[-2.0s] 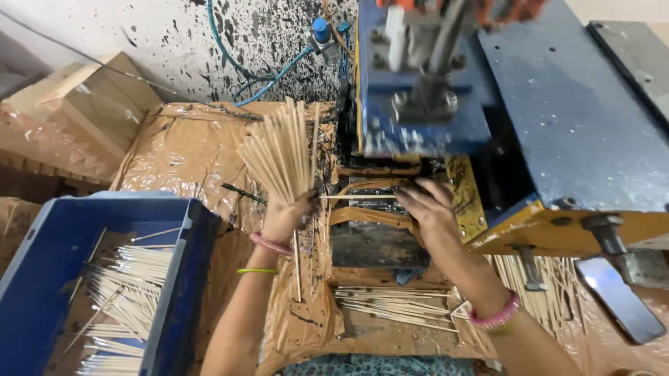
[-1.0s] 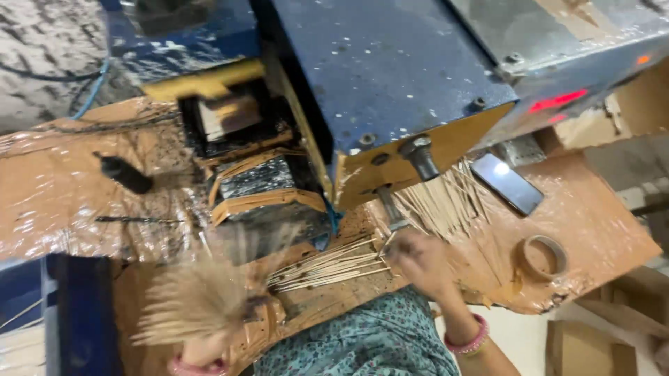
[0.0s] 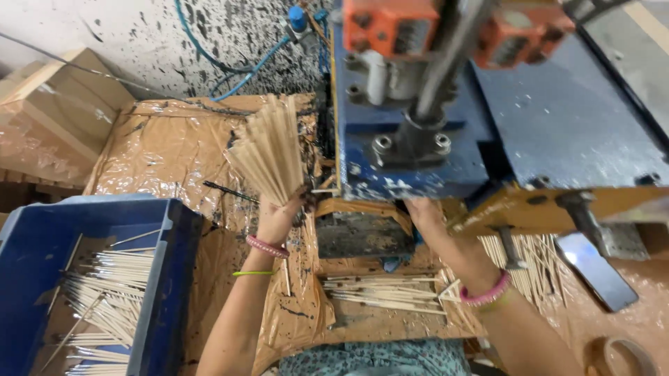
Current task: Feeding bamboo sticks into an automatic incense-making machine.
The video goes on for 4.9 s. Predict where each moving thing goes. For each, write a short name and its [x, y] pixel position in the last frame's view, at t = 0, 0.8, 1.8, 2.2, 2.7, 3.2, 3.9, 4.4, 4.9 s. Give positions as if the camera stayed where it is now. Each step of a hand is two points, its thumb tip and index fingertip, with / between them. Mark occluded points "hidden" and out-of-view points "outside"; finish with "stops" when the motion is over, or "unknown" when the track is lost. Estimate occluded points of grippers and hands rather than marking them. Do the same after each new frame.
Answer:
bundle of bamboo sticks: [270, 155] [288, 202] [207, 232] [327, 254] [271, 146] [256, 176] [268, 193] [272, 136] [205, 230]
single bamboo stick: hidden hidden hidden [380, 269] [351, 180] [376, 199] hidden hidden hidden
single bamboo stick: hidden hidden hidden hidden hidden hidden [354, 228] [320, 179] hidden
left hand: [301, 198]/[302, 187] [311, 246]/[317, 223] [262, 237]/[262, 227] [314, 284]/[323, 260] [302, 182]/[301, 168] [286, 206]/[288, 197] [293, 233]/[293, 213] [304, 176]/[305, 167] [258, 240]/[260, 231]
right hand: [416, 204]/[413, 208] [423, 246]/[417, 236] [490, 259]/[490, 246] [424, 266]/[415, 244] [405, 190]/[392, 177] [441, 224]/[434, 206] [410, 227]/[401, 219] [402, 196]/[394, 184] [500, 260]/[497, 245]

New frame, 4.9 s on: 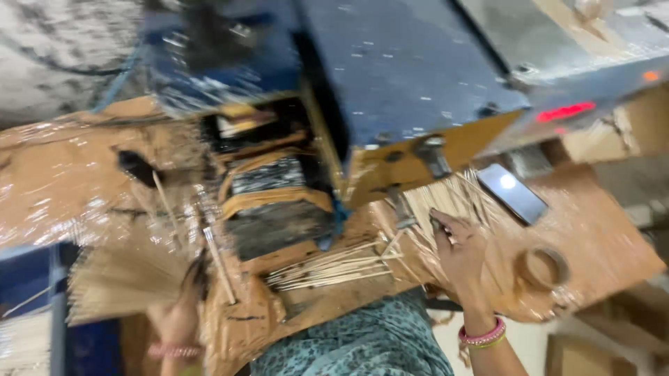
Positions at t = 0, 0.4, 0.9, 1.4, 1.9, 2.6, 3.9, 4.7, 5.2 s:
bundle of bamboo sticks: [128, 280] [231, 251] [173, 160] [130, 230] [261, 237] [180, 165] [145, 254] [160, 207] [171, 159]
single bamboo stick: hidden [308, 252] [254, 184] [323, 183] hidden hidden hidden hidden hidden
single bamboo stick: hidden hidden hidden hidden [323, 241] [245, 190] hidden hidden hidden
single bamboo stick: hidden hidden hidden hidden hidden hidden [271, 221] [277, 194] [272, 176]
left hand: [194, 272]/[196, 262] [250, 280]/[249, 255] [220, 195]/[220, 182] [183, 243]/[187, 231] [258, 266]/[257, 254] [222, 195]/[222, 185] [183, 254]/[178, 249] [224, 224]/[218, 219] [223, 187]/[223, 183]
right hand: [431, 229]/[426, 215] [354, 239]/[342, 232] [333, 185]/[314, 172] [389, 210]/[383, 200] [367, 232]/[357, 222] [353, 171]/[336, 157] [325, 216]/[310, 204] [331, 197]/[313, 193] [333, 183]/[309, 161]

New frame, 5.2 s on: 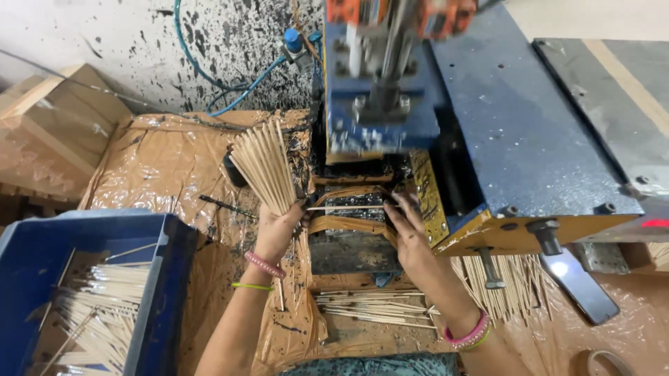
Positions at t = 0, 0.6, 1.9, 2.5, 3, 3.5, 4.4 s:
bundle of bamboo sticks: [266, 169] [253, 185] [274, 171] [248, 262] [248, 169] [273, 169] [283, 205]
single bamboo stick: hidden hidden hidden hidden [335, 207] [320, 206] hidden
left hand: [300, 205]/[301, 201] [280, 218]/[274, 205] [306, 205]/[309, 201] [291, 283]/[294, 271] [286, 211]/[287, 199] [302, 204]/[304, 198] [302, 255]/[310, 238]
right hand: [402, 231]/[386, 204] [412, 244]/[401, 218] [407, 230]/[402, 217] [486, 302]/[488, 289] [384, 216]/[371, 211] [405, 216]/[398, 198] [407, 250]/[398, 241]

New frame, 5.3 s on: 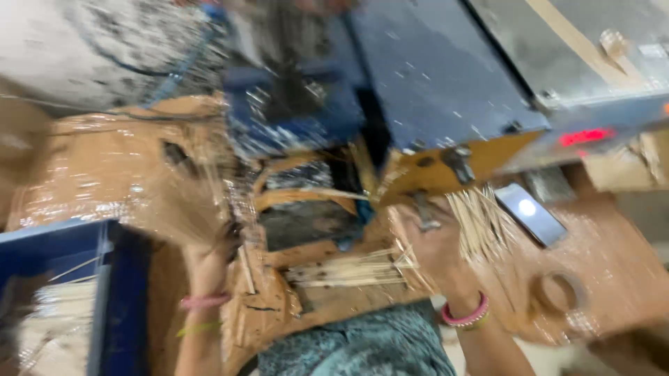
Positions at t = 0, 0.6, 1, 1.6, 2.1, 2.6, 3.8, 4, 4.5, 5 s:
bundle of bamboo sticks: [180, 207] [207, 196] [187, 156] [150, 264] [186, 187] [192, 157] [167, 173] [202, 156] [182, 202] [287, 232]
single bamboo stick: hidden [298, 221] [276, 179] hidden hidden hidden hidden hidden hidden hidden
single bamboo stick: hidden hidden hidden hidden [287, 211] [255, 184] hidden hidden hidden hidden
single bamboo stick: hidden hidden hidden hidden hidden hidden [265, 188] [289, 178] [329, 190] hidden
left hand: [230, 235]/[230, 222] [238, 233]/[238, 215] [232, 189]/[233, 180] [213, 264]/[215, 256] [228, 221]/[229, 209] [236, 187]/[238, 181] [217, 203]/[219, 190] [241, 190]/[241, 179] [218, 227]/[223, 219] [276, 264]/[280, 237]
right hand: [401, 212]/[397, 196] [344, 217]/[333, 209] [333, 184]/[318, 169] [439, 232]/[436, 219] [334, 207]/[323, 199] [334, 184]/[323, 170] [324, 187]/[306, 175] [344, 177]/[330, 168] [387, 208]/[383, 197] [368, 242]/[359, 228]

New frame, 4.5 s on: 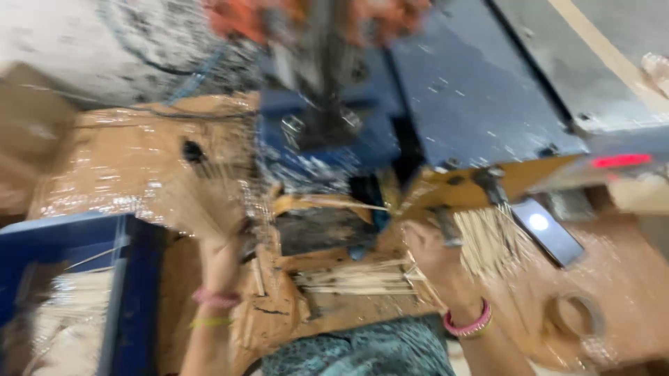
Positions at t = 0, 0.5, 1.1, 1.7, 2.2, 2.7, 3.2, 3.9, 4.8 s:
bundle of bamboo sticks: [207, 204] [307, 244] [227, 161] [153, 294] [230, 176] [222, 153] [177, 249] [228, 156] [237, 254]
single bamboo stick: hidden [354, 263] [287, 193] hidden hidden hidden hidden hidden hidden
single bamboo stick: hidden hidden hidden hidden [317, 205] [275, 187] hidden hidden hidden
left hand: [239, 231]/[244, 223] [293, 274]/[299, 248] [264, 191]/[268, 184] [201, 300]/[202, 293] [258, 214]/[258, 205] [261, 185]/[264, 180] [231, 269]/[234, 263] [258, 190]/[259, 182] [265, 285]/[270, 273]
right hand: [408, 228]/[404, 217] [387, 262]/[379, 247] [371, 201]/[363, 191] [453, 256]/[453, 235] [361, 211]/[349, 201] [358, 194]/[345, 175] [453, 254]/[457, 236] [353, 192]/[337, 177] [432, 269]/[432, 252]

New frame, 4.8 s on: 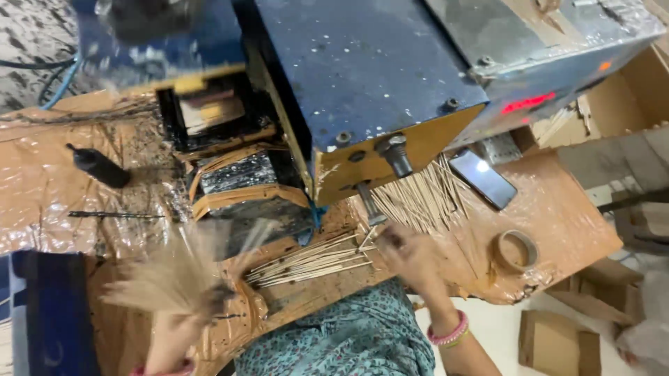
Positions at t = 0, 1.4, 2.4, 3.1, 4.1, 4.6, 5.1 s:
bundle of bamboo sticks: [172, 274] [108, 303] [139, 156] [157, 276] [145, 153] [164, 269] [113, 146]
single bamboo stick: hidden hidden hidden [241, 236] [224, 175] hidden hidden
single bamboo stick: hidden hidden hidden hidden hidden [238, 237] [219, 169]
left hand: [212, 299]/[216, 285] [156, 309]/[150, 301] [187, 182]/[192, 175] [208, 285]/[211, 281] [193, 184]/[197, 182] [204, 287]/[205, 271] [167, 178]/[169, 171]
right hand: [383, 244]/[382, 227] [410, 219]/[410, 201] [306, 171]/[296, 165] [377, 227]/[375, 213] [303, 160]/[293, 154] [373, 225]/[375, 219] [285, 170]/[259, 153]

